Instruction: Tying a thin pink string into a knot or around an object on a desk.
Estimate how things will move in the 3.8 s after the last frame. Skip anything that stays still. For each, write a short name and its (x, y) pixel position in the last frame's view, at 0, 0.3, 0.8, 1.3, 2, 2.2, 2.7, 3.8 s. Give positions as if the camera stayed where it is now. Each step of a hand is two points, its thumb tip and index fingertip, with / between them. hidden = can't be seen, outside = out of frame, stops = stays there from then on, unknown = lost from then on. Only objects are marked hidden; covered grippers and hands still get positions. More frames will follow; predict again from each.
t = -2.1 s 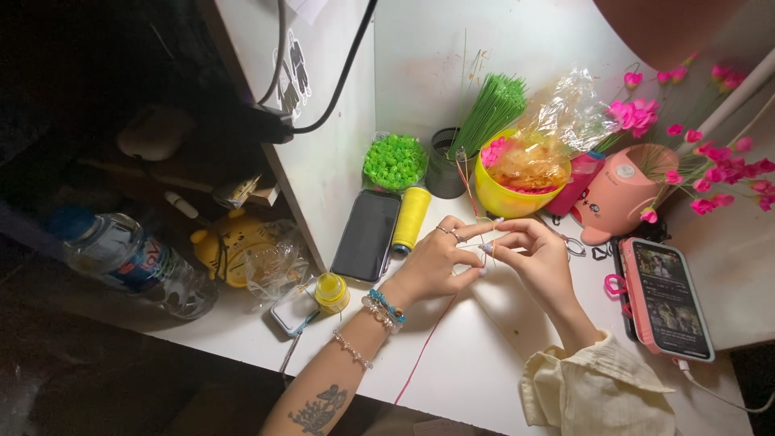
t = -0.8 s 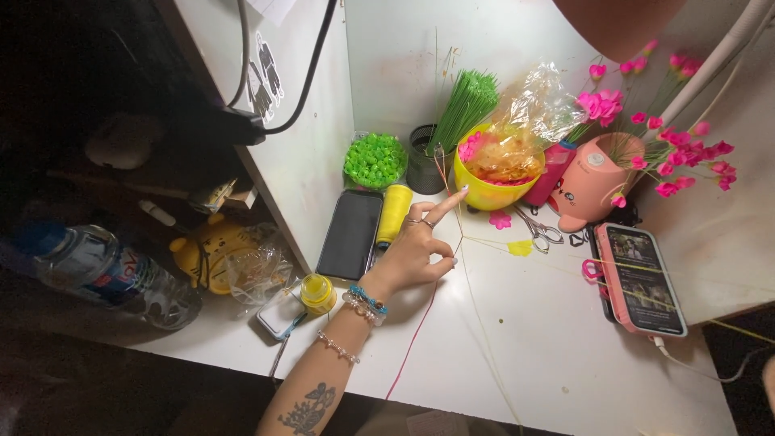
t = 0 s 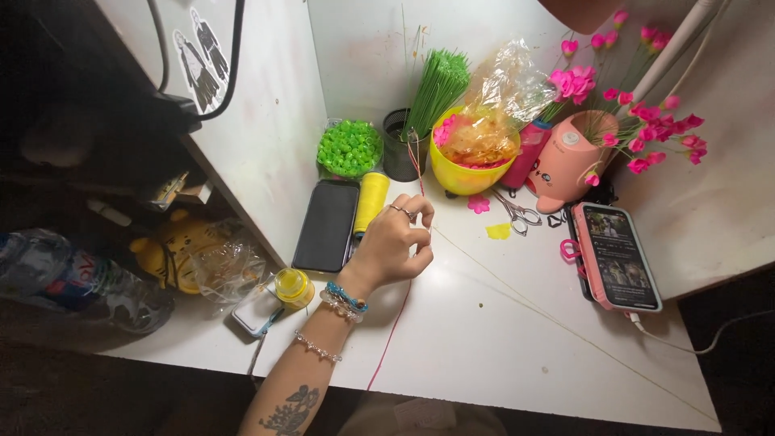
thin pink string: (411, 282) (409, 276) (410, 275) (409, 273) (392, 257) (388, 253) (380, 244) (389, 274)
thin yellow string: (539, 293) (536, 310) (431, 244) (424, 235) (428, 202) (428, 198) (430, 199) (435, 202)
left hand: (427, 245)/(419, 254) (422, 245)/(414, 254) (420, 256)/(422, 260) (421, 255)/(422, 260) (408, 236)/(405, 253) (402, 229)/(401, 248) (393, 217)/(391, 237) (416, 224)/(414, 202)

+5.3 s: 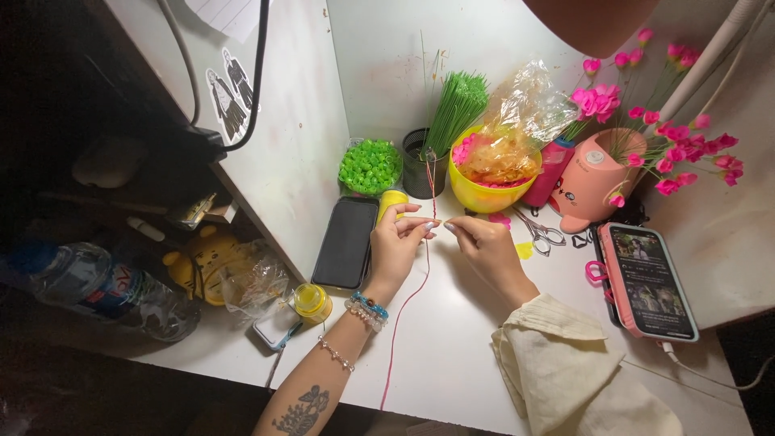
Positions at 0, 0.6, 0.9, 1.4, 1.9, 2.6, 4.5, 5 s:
thin pink string: (427, 269) (433, 279) (445, 275) (428, 276) (420, 282) (419, 293) (431, 286) (422, 294)
thin yellow string: (444, 224) (451, 235) (457, 234) (465, 236) (463, 230) (445, 239) hidden hidden
left hand: (430, 225)/(420, 209) (452, 246)/(452, 241) (468, 252)/(470, 248) (462, 259)/(465, 255) (445, 251)/(440, 250) (447, 254)/(439, 258) (451, 264)/(450, 263) (447, 265)/(446, 264)
right hand: (452, 226)/(446, 226) (452, 225)/(451, 222) (457, 220)/(446, 218) (465, 211)/(456, 222) (491, 213)/(476, 199) (446, 239)/(439, 220) unknown

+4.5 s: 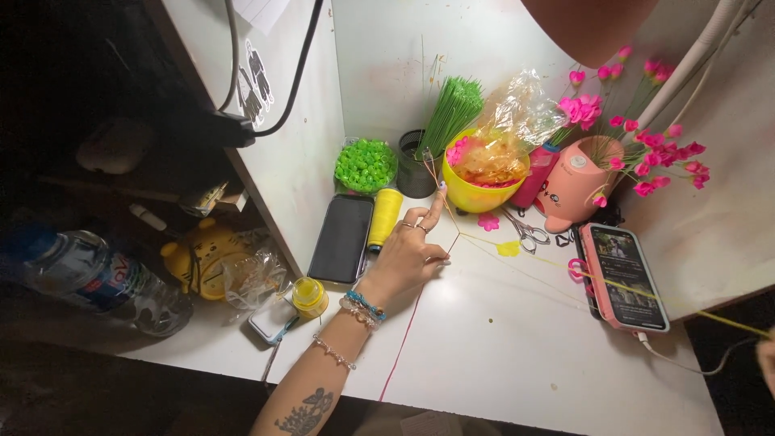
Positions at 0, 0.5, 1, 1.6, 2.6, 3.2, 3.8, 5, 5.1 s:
thin pink string: (427, 281) (419, 289) (421, 289) (423, 289) (429, 283) (428, 280) (411, 250) (435, 267) (446, 264)
thin yellow string: hidden hidden (547, 319) (447, 257) (450, 227) (468, 215) (474, 213) (448, 225) (452, 228)
left hand: (447, 261)/(446, 259) (443, 262)/(442, 260) (444, 264)/(440, 262) (434, 283)/(439, 277) (452, 283)/(450, 275) (450, 278)/(449, 271) (432, 224)/(432, 219) (450, 259)/(436, 224) (447, 244)/(432, 214)

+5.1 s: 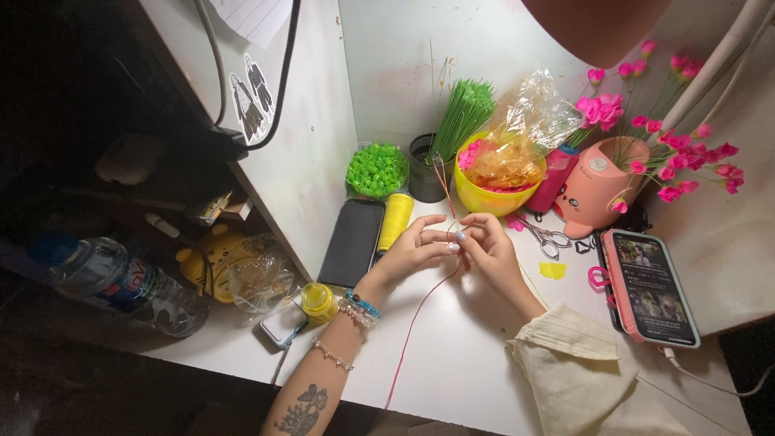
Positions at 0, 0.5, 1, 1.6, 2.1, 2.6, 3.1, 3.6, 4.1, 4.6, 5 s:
thin pink string: (455, 271) (448, 270) (461, 275) (446, 276) (436, 288) (429, 299) stops
thin yellow string: (461, 235) (462, 245) (471, 237) (472, 244) (477, 238) (465, 239) (478, 231) (480, 226) (480, 228) (489, 223) (507, 246)
left hand: (455, 251)/(442, 219) (451, 239)/(455, 245) (469, 263)/(474, 268) (460, 260)/(465, 264) (455, 261)/(448, 261) (466, 272)/(456, 272) (468, 277)/(461, 277) stops
right hand: (462, 238)/(461, 223) (471, 240)/(470, 219) (474, 238)/(470, 232) (524, 219)/(516, 231) (472, 239)/(467, 210) (464, 250)/(465, 217) (470, 247)/(475, 212) (481, 238)/(486, 211) (478, 243)/(483, 215) (495, 232)/(500, 212) (551, 236)/(557, 218)

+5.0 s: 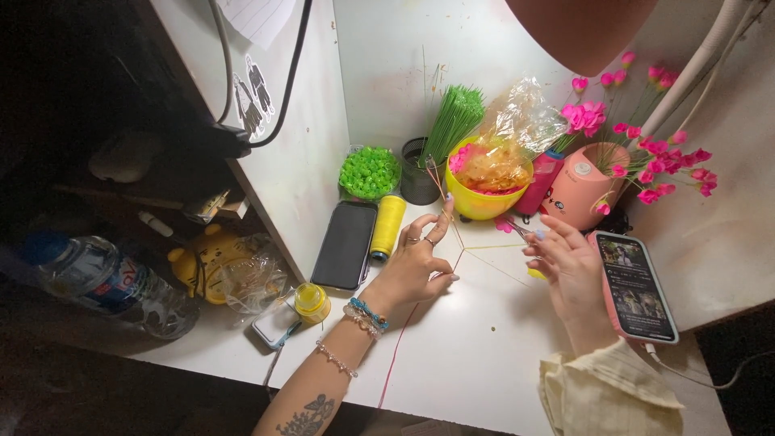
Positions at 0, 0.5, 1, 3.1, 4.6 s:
thin yellow string: (496, 247) (516, 285) (458, 256) (559, 336) (449, 231)
right hand: (539, 237)/(545, 220) (602, 285)/(607, 267) (454, 264)/(461, 257) (667, 431)/(657, 414) (456, 230)/(457, 228)

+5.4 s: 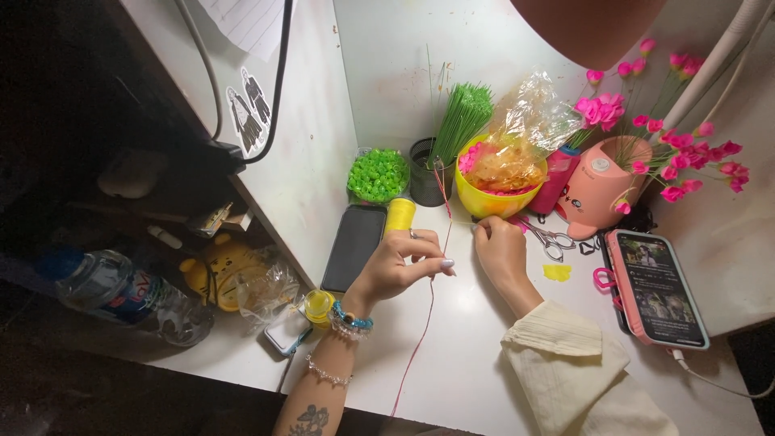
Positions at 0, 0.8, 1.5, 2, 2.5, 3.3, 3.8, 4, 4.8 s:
thin pink string: (432, 285) (447, 304) (455, 289) (438, 284) (445, 289) (430, 282) (428, 301) (426, 307) (434, 310)
thin yellow string: (465, 223) (460, 239) (459, 241) (462, 238) (468, 240) (467, 245) (462, 235) (457, 235) (468, 231)
left hand: (449, 260)/(450, 273) (462, 293)/(460, 299) (461, 254)/(453, 237) (457, 247)/(465, 261) (460, 253)/(461, 272) (453, 250)/(453, 259) (457, 259)/(446, 263) (458, 261)/(445, 265) (464, 274)/(460, 274)
right hand: (479, 229)/(479, 228) (464, 241)/(459, 209) (455, 236)/(452, 231) (467, 228)/(461, 226) (481, 218)/(472, 218) (512, 222)/(496, 213) (458, 235)/(451, 214) (451, 242)/(450, 222) (460, 245)/(457, 217)

